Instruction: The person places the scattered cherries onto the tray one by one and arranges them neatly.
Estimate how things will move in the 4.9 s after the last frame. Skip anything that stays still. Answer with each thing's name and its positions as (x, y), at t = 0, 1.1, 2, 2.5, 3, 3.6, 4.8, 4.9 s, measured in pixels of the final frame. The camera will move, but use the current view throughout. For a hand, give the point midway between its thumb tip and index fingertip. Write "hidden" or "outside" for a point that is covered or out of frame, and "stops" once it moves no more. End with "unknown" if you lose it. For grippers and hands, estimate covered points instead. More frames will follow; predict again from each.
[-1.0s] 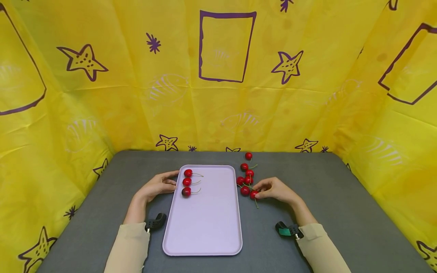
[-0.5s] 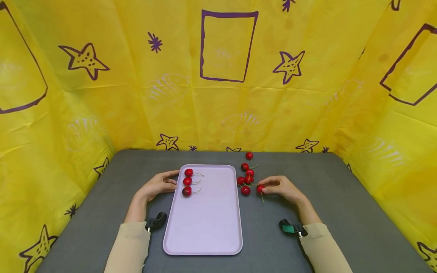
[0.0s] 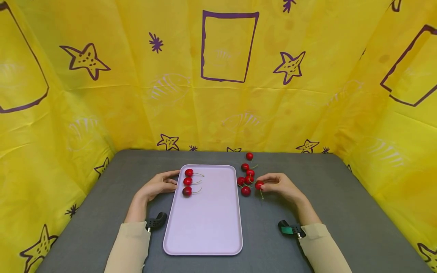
red cherry with stem: (259, 185) (236, 174) (203, 183) (191, 192) (187, 201) (189, 207) (187, 204) (187, 204)
right hand: (258, 186) (234, 173) (200, 182) (188, 192) (184, 201) (185, 207) (182, 203) (182, 203)

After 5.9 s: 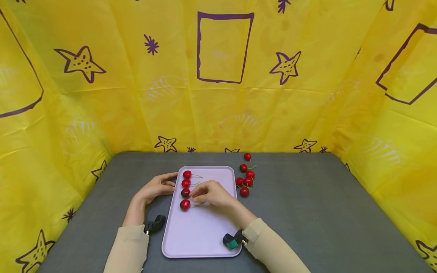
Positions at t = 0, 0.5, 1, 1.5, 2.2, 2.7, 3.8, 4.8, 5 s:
right hand: (188, 200) (198, 192) (214, 181) (232, 180) (240, 185) (242, 188) (240, 194) (241, 189) (238, 188)

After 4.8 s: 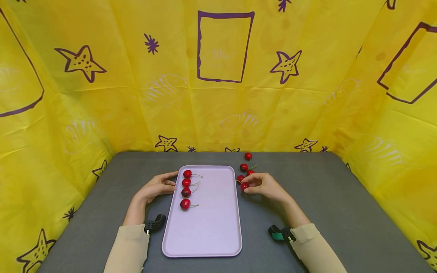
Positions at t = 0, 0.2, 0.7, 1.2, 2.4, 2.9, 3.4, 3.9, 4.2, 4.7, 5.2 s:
red cherry with stem: (244, 187) (242, 186) (235, 185) (226, 179) (205, 184) (200, 189) (198, 194) (192, 201) (189, 204) (194, 209) (196, 213)
right hand: (241, 189) (238, 188) (232, 185) (224, 180) (200, 182) (195, 188) (191, 193) (186, 202) (184, 208) (187, 214) (189, 218)

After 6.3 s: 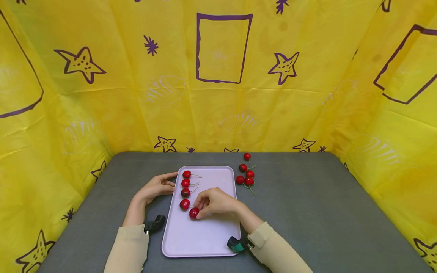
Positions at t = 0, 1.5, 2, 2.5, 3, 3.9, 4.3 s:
red cherry with stem: (194, 213) (185, 215) stops
right hand: (193, 216) (184, 216) (192, 203) (211, 188) (239, 173) (256, 166) (253, 166)

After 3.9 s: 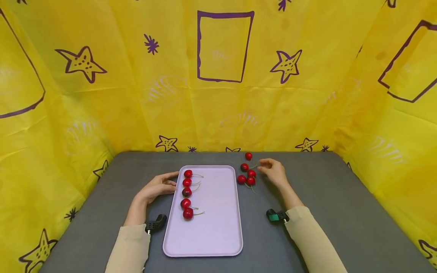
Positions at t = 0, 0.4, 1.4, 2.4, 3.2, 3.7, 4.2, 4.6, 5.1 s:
red cherry with stem: (244, 168) (244, 168) (245, 168) (240, 163) (228, 162) (217, 166) (211, 169) (210, 172) (211, 174)
right hand: (258, 165) (255, 165) (255, 166) (250, 161) (238, 159) (227, 162) (220, 165) (219, 168) (219, 169)

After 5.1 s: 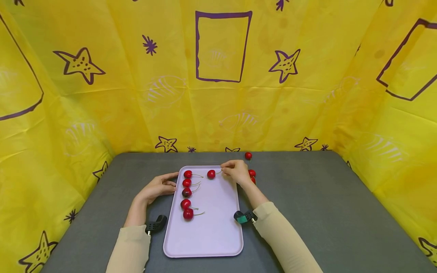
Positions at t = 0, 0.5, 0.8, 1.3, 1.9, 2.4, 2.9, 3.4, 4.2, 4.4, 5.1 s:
right hand: (218, 169) (221, 168) (223, 167) (234, 160) (253, 161) (258, 171) (257, 177) (256, 180) stops

